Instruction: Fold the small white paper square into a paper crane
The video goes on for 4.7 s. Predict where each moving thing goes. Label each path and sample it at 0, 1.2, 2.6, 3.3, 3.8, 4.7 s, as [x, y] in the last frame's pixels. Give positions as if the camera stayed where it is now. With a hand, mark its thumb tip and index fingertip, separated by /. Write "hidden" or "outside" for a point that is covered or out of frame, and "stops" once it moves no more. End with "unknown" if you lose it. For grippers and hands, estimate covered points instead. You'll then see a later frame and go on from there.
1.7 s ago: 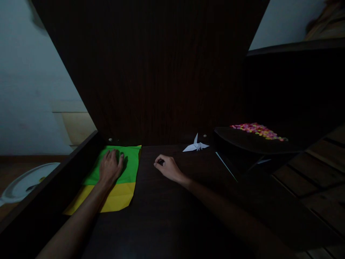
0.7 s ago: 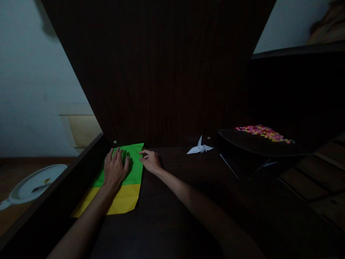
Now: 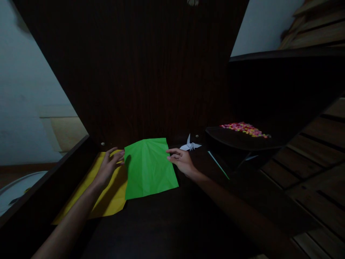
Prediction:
green paper square: [149, 167] [171, 197] [169, 194] [167, 192] stops
left hand: [123, 152]/[119, 148] [167, 192]/[166, 172] [165, 193]/[162, 171] [157, 187]/[153, 175] [154, 185]/[152, 170] [155, 191]/[157, 172]
right hand: [167, 158]/[165, 153] [165, 190]/[162, 173] [176, 179]/[173, 163] [174, 176]/[173, 161] [175, 176]/[173, 162] [177, 177]/[173, 165]

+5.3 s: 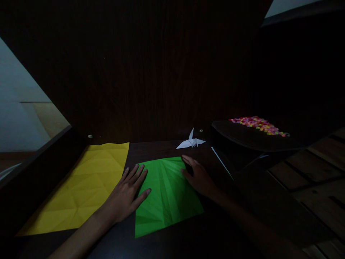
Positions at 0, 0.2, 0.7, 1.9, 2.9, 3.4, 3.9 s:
green paper square: [165, 191] [165, 191] [165, 192] [157, 202] [158, 202] [162, 184] [169, 183]
left hand: [148, 193]/[150, 171] [148, 193]/[149, 171] [148, 193]/[149, 171] [145, 189]/[153, 177] [150, 203]/[153, 174] [148, 201]/[148, 171] [153, 206]/[158, 192]
right hand: [182, 169]/[181, 156] [183, 167]/[183, 154] [190, 160]/[187, 158] [173, 193]/[163, 183] [173, 232]/[161, 182] [177, 187]/[171, 169] [186, 174]/[175, 170]

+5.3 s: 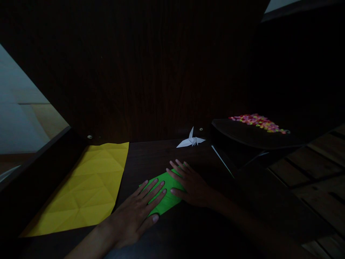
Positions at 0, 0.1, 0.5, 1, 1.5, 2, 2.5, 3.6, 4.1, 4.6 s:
left hand: [157, 218]/[168, 193] [157, 218]/[168, 194] [157, 223]/[168, 195] [159, 238]/[169, 198] unknown
right hand: [171, 195]/[166, 171] [173, 192]/[168, 169] [176, 184]/[173, 164] [176, 182]/[174, 163] [167, 204]/[162, 179] [167, 207]/[162, 177] [173, 191]/[171, 167] [180, 172]/[184, 154] [176, 204]/[168, 174] [174, 206]/[165, 184]

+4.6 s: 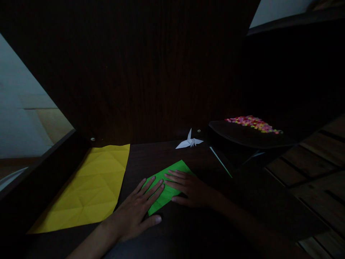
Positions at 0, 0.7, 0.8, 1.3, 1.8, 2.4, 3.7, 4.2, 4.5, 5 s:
green paper square: [167, 186] [165, 185] [165, 186] [167, 188] [169, 192] [174, 184] [167, 197] [166, 198] [164, 200] [163, 204]
left hand: [160, 220]/[166, 187] [153, 198]/[160, 179] [150, 196]/[160, 182] [150, 193]/[155, 178] [152, 191]/[148, 166] [149, 188]/[153, 173] [151, 205]/[169, 189] [161, 208]/[167, 193] [162, 209]/[167, 192] [159, 208]/[156, 173]
right hand: [173, 203]/[164, 183] [174, 196]/[167, 185] [174, 198]/[167, 186] [178, 192]/[170, 187] [185, 177]/[174, 171] [187, 166]/[182, 157] [178, 181]/[177, 163] [180, 180]/[178, 159] [179, 183]/[179, 156] [180, 189]/[165, 181]

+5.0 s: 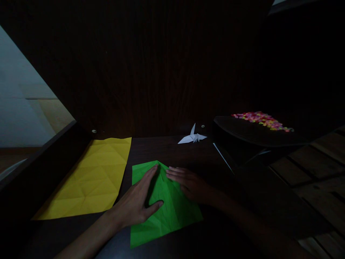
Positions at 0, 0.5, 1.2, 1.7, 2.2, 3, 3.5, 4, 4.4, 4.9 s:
green paper square: [163, 198] [164, 198] [167, 205] [167, 205] [167, 205] [166, 206] [166, 206] [166, 206] [165, 198] [162, 193]
left hand: [159, 202]/[157, 168] [160, 204]/[167, 181] [159, 215]/[172, 193] [160, 215]/[172, 195] [159, 219]/[172, 196] [160, 222]/[173, 196] [160, 222]/[172, 197] [160, 222]/[169, 184] [161, 214]/[166, 177] [162, 180]/[164, 174]
right hand: [181, 184]/[166, 176] [178, 188]/[166, 182] [173, 187]/[165, 176] [172, 188]/[163, 172] unknown

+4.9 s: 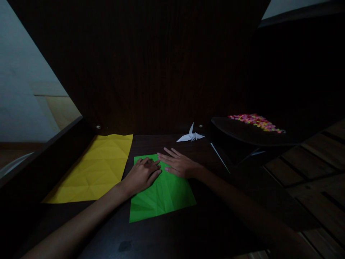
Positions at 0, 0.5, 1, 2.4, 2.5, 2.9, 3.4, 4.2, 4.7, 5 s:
left hand: [161, 173]/[162, 168] [159, 169]/[160, 160] [162, 171]/[161, 157] [160, 174]/[164, 163] [159, 174]/[164, 163] [162, 173]/[163, 160] [162, 173]/[162, 158] [163, 174]/[157, 151] [155, 170]/[146, 153] [155, 170]/[148, 149]
right hand: [166, 170]/[157, 158] [165, 171]/[158, 158] [165, 171]/[158, 157] [158, 189]/[154, 166] [152, 190]/[150, 167] [160, 185]/[161, 164] [175, 182]/[174, 163] [161, 169]/[156, 158] [161, 171]/[156, 158] [159, 173]/[157, 158]

